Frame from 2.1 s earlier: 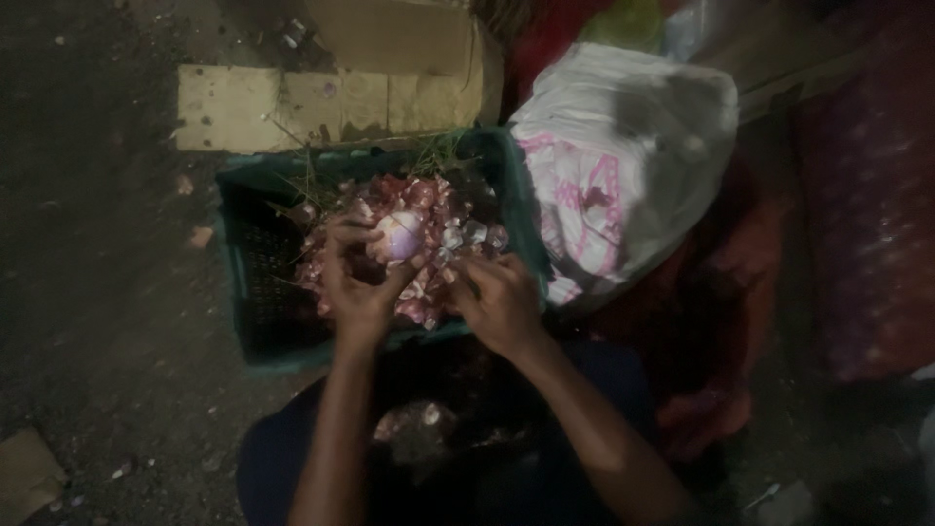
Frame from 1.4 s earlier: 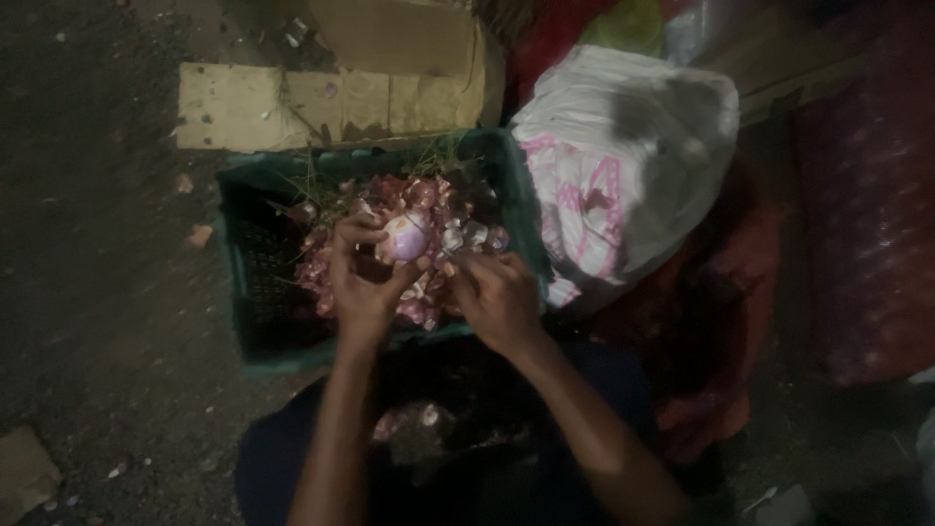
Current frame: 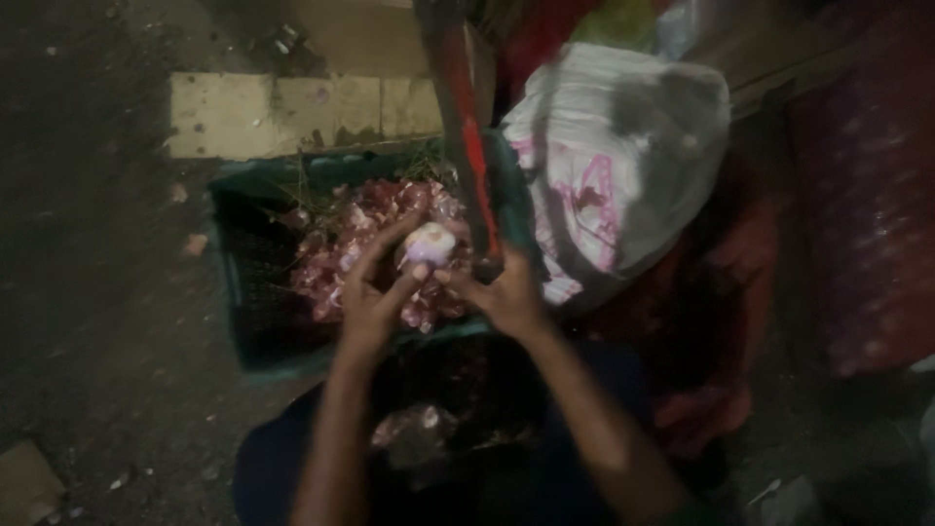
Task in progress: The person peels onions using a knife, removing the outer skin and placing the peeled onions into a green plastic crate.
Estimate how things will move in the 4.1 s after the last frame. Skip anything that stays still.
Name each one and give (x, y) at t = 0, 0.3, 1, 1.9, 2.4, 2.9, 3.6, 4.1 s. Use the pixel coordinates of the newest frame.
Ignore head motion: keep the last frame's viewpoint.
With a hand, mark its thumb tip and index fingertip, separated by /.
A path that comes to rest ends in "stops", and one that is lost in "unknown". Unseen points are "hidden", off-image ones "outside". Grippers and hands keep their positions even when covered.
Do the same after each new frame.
peeled purple onion: (430, 245) (411, 235) (410, 239) (433, 259) (404, 246) (398, 248) (396, 240) (422, 259)
long knife with red-marked blade: (465, 139) (395, 190) (395, 175) (529, 128) (395, 192) (380, 202) (387, 193) (488, 144)
left hand: (428, 270)/(412, 221) (423, 259)/(398, 211) (415, 259)/(390, 218) (432, 275)/(421, 230) (410, 264)/(397, 221) (385, 257)/(392, 221) (403, 255)/(387, 215) (424, 272)/(416, 228)
right hand: (440, 276)/(447, 226) (453, 265)/(453, 245) (457, 251)/(463, 248) (478, 237)/(483, 235) (457, 261)/(450, 250) (452, 261)/(447, 254) (448, 261)/(446, 250) (460, 260)/(456, 245)

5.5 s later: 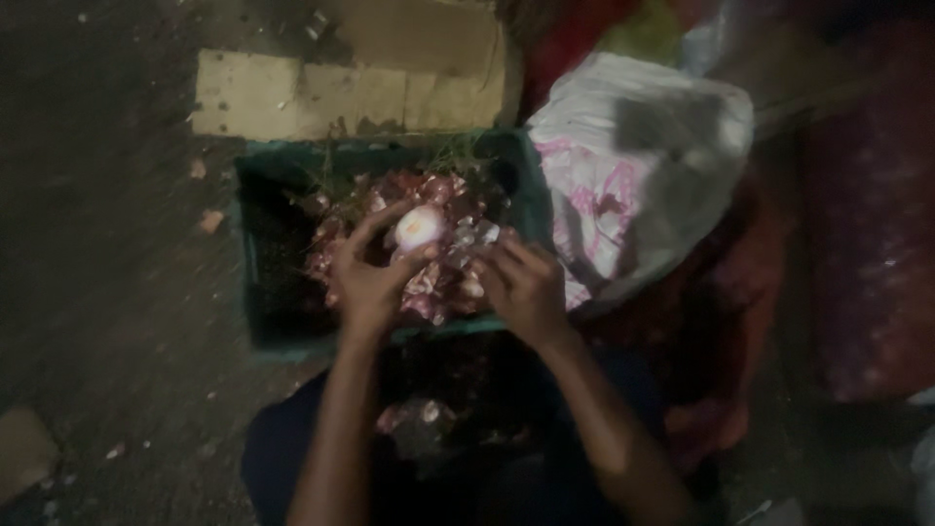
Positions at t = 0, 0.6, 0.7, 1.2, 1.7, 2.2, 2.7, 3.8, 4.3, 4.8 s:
peeled purple onion: (421, 229) (427, 232) (429, 233) (433, 235) (427, 231) (446, 244) (441, 242) (435, 244) (428, 238) (453, 252)
long knife with red-marked blade: (402, 197) (399, 199) (401, 199) (400, 206) (399, 206) (468, 148) (469, 142) (414, 200) (415, 197) (470, 150)
left hand: (438, 248)/(409, 201) (433, 245)/(418, 206) (432, 247)/(418, 209) (437, 249)/(422, 209) (442, 253)/(418, 201) (457, 264)/(441, 212) (448, 263)/(438, 215) (442, 259)/(427, 210) (440, 259)/(411, 205) (455, 274)/(444, 218)
right hand: (478, 262)/(475, 247) (471, 261)/(471, 245) (474, 258)/(472, 243) (471, 263)/(471, 253) (473, 262)/(472, 248) (471, 265)/(481, 231) (498, 251)/(487, 244) (478, 264)/(475, 250) stops

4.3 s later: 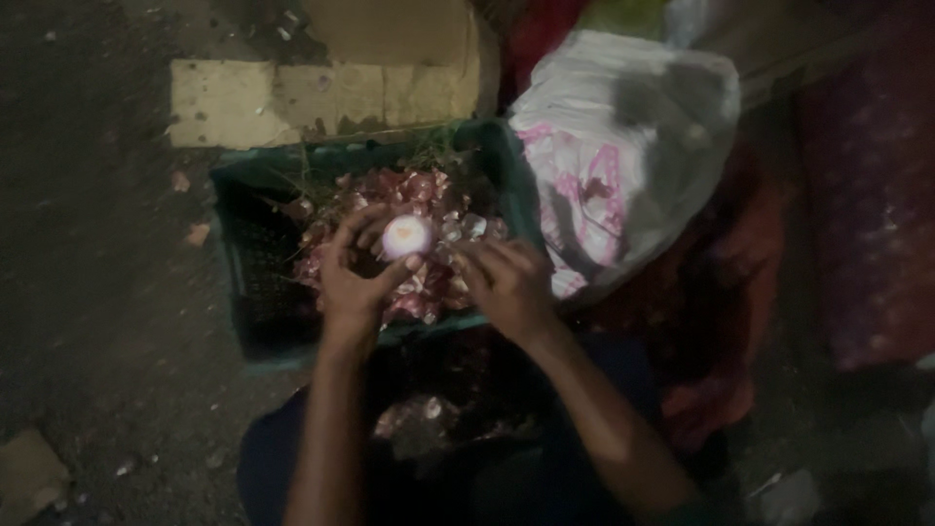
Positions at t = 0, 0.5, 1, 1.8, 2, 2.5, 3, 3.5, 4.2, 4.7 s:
peeled purple onion: (408, 238) (434, 252) (407, 234) (406, 238) (404, 231) (415, 240) (427, 242) (401, 228) stops
long knife with red-marked blade: (392, 197) (444, 146) (375, 216) (415, 140) (373, 216) (393, 145) (450, 147) (370, 218) (378, 185) (371, 200)
left hand: (421, 259)/(388, 206) (437, 274)/(422, 217) (416, 256)/(401, 208) (418, 256)/(398, 215) (416, 250)/(390, 213) (422, 256)/(406, 214) (433, 262)/(425, 212) (417, 254)/(375, 201) (427, 252)/(378, 209) (426, 256)/(378, 214)
right hand: (462, 260)/(457, 245) (463, 262)/(473, 238) (451, 280)/(454, 262) (480, 235)/(475, 223) (447, 265)/(447, 251) (469, 247)/(468, 224) (463, 255)/(467, 235) (450, 274)/(444, 255) (462, 255)/(454, 240) (455, 263)/(446, 246)

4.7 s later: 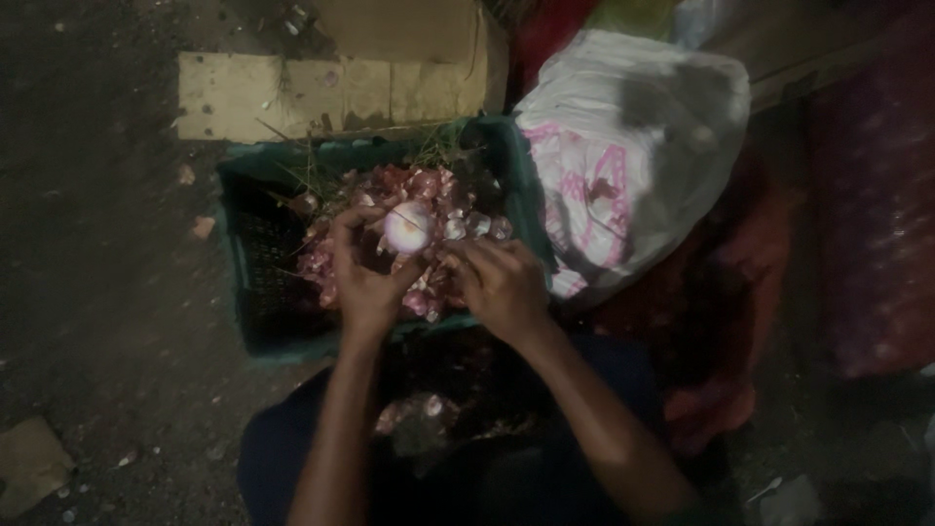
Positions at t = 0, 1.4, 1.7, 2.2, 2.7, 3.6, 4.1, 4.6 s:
peeled purple onion: (408, 226) (420, 232) (437, 244) (428, 242) (417, 234) (410, 237) (410, 235) (421, 241)
long knife with red-marked blade: (373, 197) (425, 149) (505, 126) (529, 130) (495, 129) (400, 168) (374, 201) (434, 141)
left hand: (428, 254)/(380, 212) (435, 257)/(391, 209) (453, 268)/(414, 218) (441, 270)/(405, 217) (430, 261)/(399, 211) (402, 253)/(376, 211) (399, 249)/(385, 212) (405, 257)/(401, 212)
right hand: (456, 261)/(448, 244) (467, 246)/(477, 231) (471, 245)/(478, 237) (481, 236)/(486, 232) (473, 238)/(483, 255) (464, 237)/(464, 230) (457, 259)/(451, 246) (457, 261)/(468, 232)

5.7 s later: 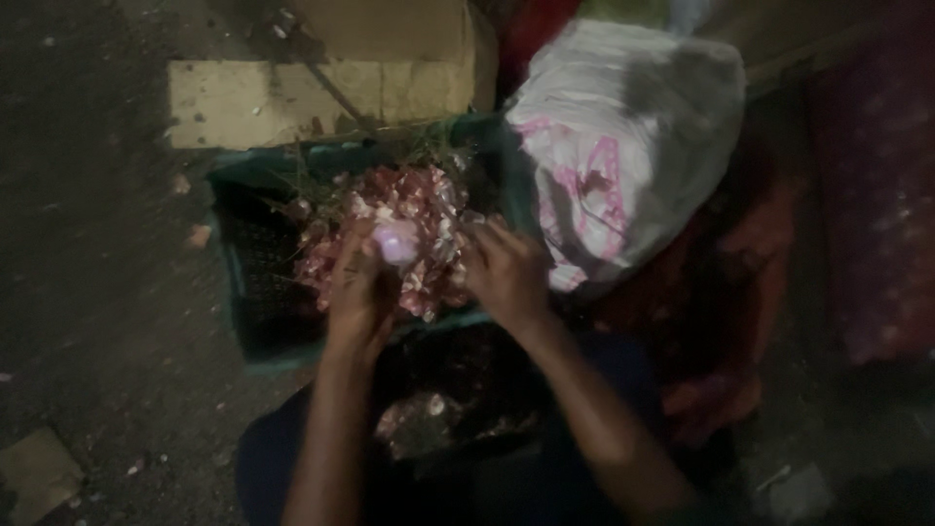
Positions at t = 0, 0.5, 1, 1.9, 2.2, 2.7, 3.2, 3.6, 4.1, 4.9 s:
peeled purple onion: (396, 241) (394, 242) (391, 242) (433, 250) (446, 219) hidden hidden hidden hidden hidden
long knife with red-marked blade: (383, 146) (381, 176) (366, 201) (463, 144) (486, 147) outside hidden hidden hidden hidden
left hand: (370, 238)/(386, 222) (368, 231)/(393, 216) (358, 232)/(389, 224) (434, 271)/(414, 208) (423, 248)/(404, 198) (414, 251)/(405, 217) (605, 225)/(601, 197) (678, 223)/(671, 208) (773, 278)/(762, 261) (804, 282)/(795, 272)
right hand: (465, 238)/(465, 224) (453, 249)/(450, 236) (443, 262)/(437, 251) (449, 257)/(444, 251) (461, 226)/(461, 219) outside (627, 275)/(633, 263) (655, 306)/(659, 300) (663, 329)/(663, 325) (685, 343)/(683, 339)

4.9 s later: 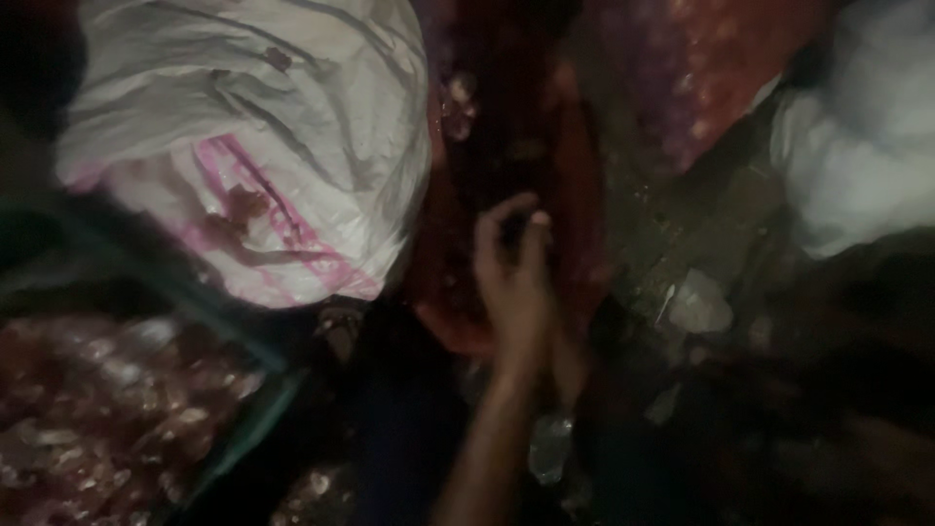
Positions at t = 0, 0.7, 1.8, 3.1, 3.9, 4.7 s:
long knife with red-marked blade: hidden (231, 229) (98, 233) outside outside outside
onion with tan-pink skin: hidden (207, 410) (63, 483) (80, 495) (41, 506) outside
left hand: (535, 220)/(529, 201) (220, 428)/(190, 371) outside/(33, 454) (27, 506)/(57, 467) (73, 502)/(17, 481) outside
right hand: (515, 259)/(515, 251) (279, 370)/(281, 355) (162, 396)/(163, 362) outside (106, 488)/(103, 449) outside

